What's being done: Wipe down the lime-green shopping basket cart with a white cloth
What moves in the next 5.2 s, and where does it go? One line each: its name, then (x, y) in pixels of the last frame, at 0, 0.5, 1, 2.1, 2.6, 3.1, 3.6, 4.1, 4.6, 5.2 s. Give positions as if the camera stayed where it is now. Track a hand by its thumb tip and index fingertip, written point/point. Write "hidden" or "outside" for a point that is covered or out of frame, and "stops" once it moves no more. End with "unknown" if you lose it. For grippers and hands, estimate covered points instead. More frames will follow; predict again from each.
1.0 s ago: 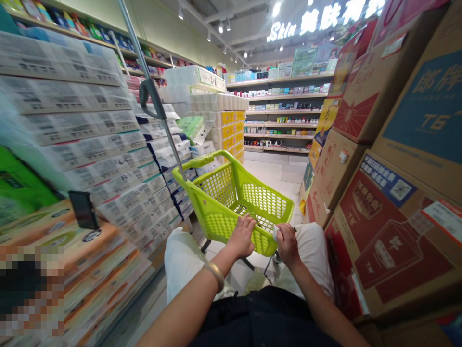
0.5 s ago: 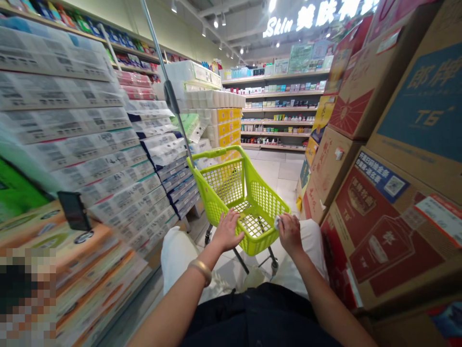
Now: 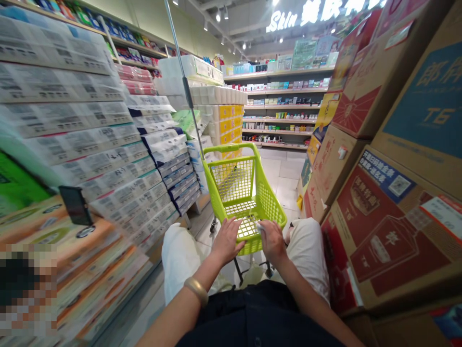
lime-green shopping basket cart: (241, 200) (243, 200) (241, 200) (240, 198) (239, 198) (240, 199) (240, 199) (238, 199) (231, 198) (227, 200)
white cloth: (261, 228) (244, 233) (252, 235) (274, 227) (282, 224) (271, 227) (262, 230) (261, 230) (242, 228) (227, 227)
left hand: (243, 242)/(245, 222) (244, 238)/(245, 220) (245, 239)/(245, 221) (244, 239)/(245, 221) (244, 240)/(246, 222) (243, 240)/(245, 223) (242, 241)/(244, 225) (229, 239)/(234, 226) (213, 241)/(220, 222) (217, 246)/(217, 231)
right hand: (264, 230)/(257, 224) (251, 236)/(243, 231) (257, 238)/(249, 233) (276, 232)/(271, 224) (280, 226)/(277, 219) (271, 233)/(265, 224) (264, 235)/(257, 227) (264, 235)/(256, 228) (246, 245)/(235, 234) (223, 240)/(210, 235)

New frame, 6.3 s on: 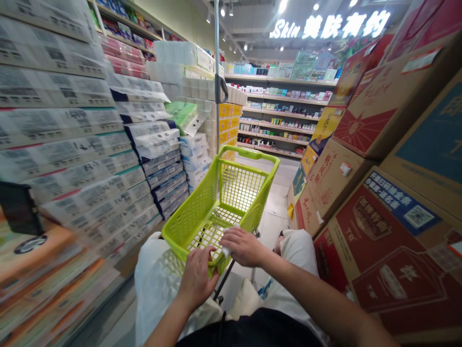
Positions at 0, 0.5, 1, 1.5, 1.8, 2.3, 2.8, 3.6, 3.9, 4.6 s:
lime-green shopping basket cart: (221, 212) (220, 211) (219, 211) (221, 210) (226, 207) (237, 207) (239, 207) (238, 204) stops
white cloth: (226, 250) (227, 248) (231, 235) (253, 202) (264, 191) (243, 218) (274, 201) (237, 220) (245, 217) (292, 193)
left hand: (213, 267)/(216, 250) (213, 268)/(218, 253) (213, 269)/(219, 256) (217, 263)/(218, 260) (206, 251)/(202, 251) (213, 246)/(204, 247) (205, 238)/(196, 238) (216, 236)/(217, 225) (217, 237)/(219, 227) (204, 227)/(204, 222)
right hand: (231, 249)/(218, 243) (231, 249)/(219, 244) (233, 249)/(220, 242) (255, 206)/(248, 203) (269, 194)/(260, 190) (245, 223)/(238, 213) (278, 205)/(271, 197) (243, 221)/(236, 215) (246, 222)/(239, 213) (294, 195)/(287, 191)

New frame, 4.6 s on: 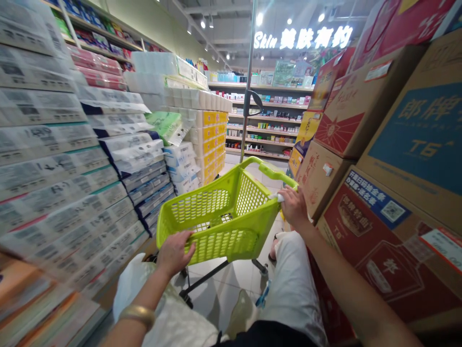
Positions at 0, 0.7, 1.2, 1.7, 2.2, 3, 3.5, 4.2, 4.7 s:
lime-green shopping basket cart: (227, 214) (217, 213) (217, 214) (219, 217) (218, 216) (224, 216) (234, 208) (241, 211) (240, 212)
white cloth: (281, 198) (282, 195) (290, 206) (292, 212) (269, 216) (295, 212) (298, 205) (282, 191) (285, 199)
left hand: (193, 242)/(194, 236) (252, 227)/(251, 201) (266, 237)/(268, 212) (264, 249)/(266, 231) (263, 232)/(264, 215) (271, 241)/(278, 221) (261, 230)/(268, 221) (231, 221)/(232, 225) (237, 219)/(238, 213)
right hand: (283, 199)/(276, 196) (287, 199)/(277, 193) (297, 214)/(290, 207) (298, 213)/(291, 209) (277, 232)/(266, 223) (302, 214)/(291, 209) (299, 210)/(299, 206) (283, 192)/(278, 192) (283, 201)/(277, 195)

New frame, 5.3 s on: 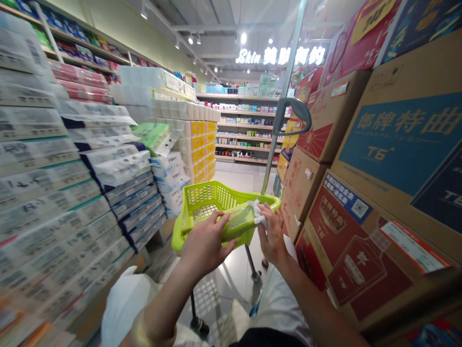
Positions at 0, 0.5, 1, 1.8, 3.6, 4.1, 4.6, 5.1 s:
lime-green shopping basket cart: (221, 218) (217, 218) (210, 222) (205, 224) (213, 222) (210, 217) (205, 217) (206, 210)
white cloth: (258, 214) (262, 208) (265, 198) (254, 178) (279, 121) (275, 80) (251, 151) (258, 15)
left hand: (232, 239)/(231, 219) (224, 237)/(222, 216) (211, 242)/(212, 223) (177, 233)/(188, 226) (267, 140)/(275, 121) (259, 158)/(269, 133) (256, 160)/(263, 133) (255, 161)/(257, 134)
right hand: (264, 220)/(259, 214) (267, 212)/(260, 206) (267, 197)/(266, 200) (246, 182)/(249, 170) (270, 126)/(263, 95) (266, 61)/(266, 78) (254, 133)/(246, 145) outside/(258, 3)

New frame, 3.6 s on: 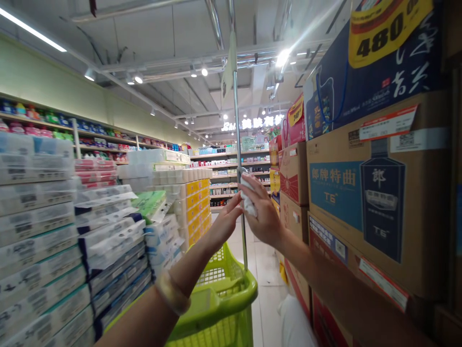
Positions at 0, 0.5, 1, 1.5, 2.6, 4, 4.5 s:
lime-green shopping basket cart: (209, 293) (207, 288) (202, 289) (203, 281) (193, 296) (214, 283) (216, 282)
white cloth: (248, 198) (243, 168) (238, 213) (226, 139) (237, 282) (221, 295) (214, 307)
left hand: (245, 208)/(249, 191) (244, 220)/(248, 198) (240, 224)/(243, 201) (239, 226)/(238, 202) (231, 305)/(229, 278) (202, 301)/(202, 293) (205, 316)/(208, 308)
right hand: (243, 202)/(235, 184) (235, 161)/(237, 167) (238, 199)/(234, 208) (225, 123)/(226, 134) (235, 279)/(229, 281) (231, 300)/(221, 280) (214, 295)/(210, 293)

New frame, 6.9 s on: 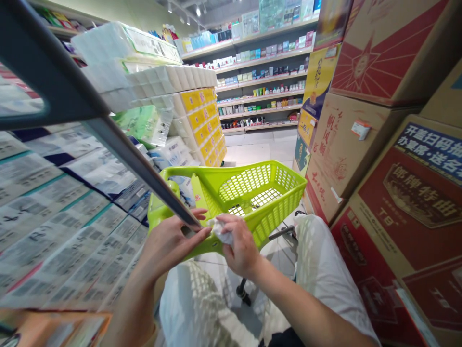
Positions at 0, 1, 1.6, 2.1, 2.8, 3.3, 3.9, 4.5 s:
lime-green shopping basket cart: (230, 204) (231, 200) (227, 193) (226, 192) (230, 192) stops
white cloth: (222, 231) (240, 211) (229, 210) (218, 211) (235, 215) (232, 221) (229, 213) (238, 207)
left hand: (212, 230)/(202, 233) (209, 218)/(203, 218) (200, 214)/(199, 211) (204, 214)/(202, 215) (207, 214)/(204, 218) (208, 215)/(206, 218) (214, 215)/(210, 218) (212, 216)/(210, 219)
right hand: (228, 244)/(220, 234) (239, 216)/(233, 206) (230, 216)/(222, 205) (219, 231)/(207, 224) (237, 221)/(229, 216) (231, 229)/(226, 220) (234, 217)/(224, 209) (241, 213)/(233, 206)

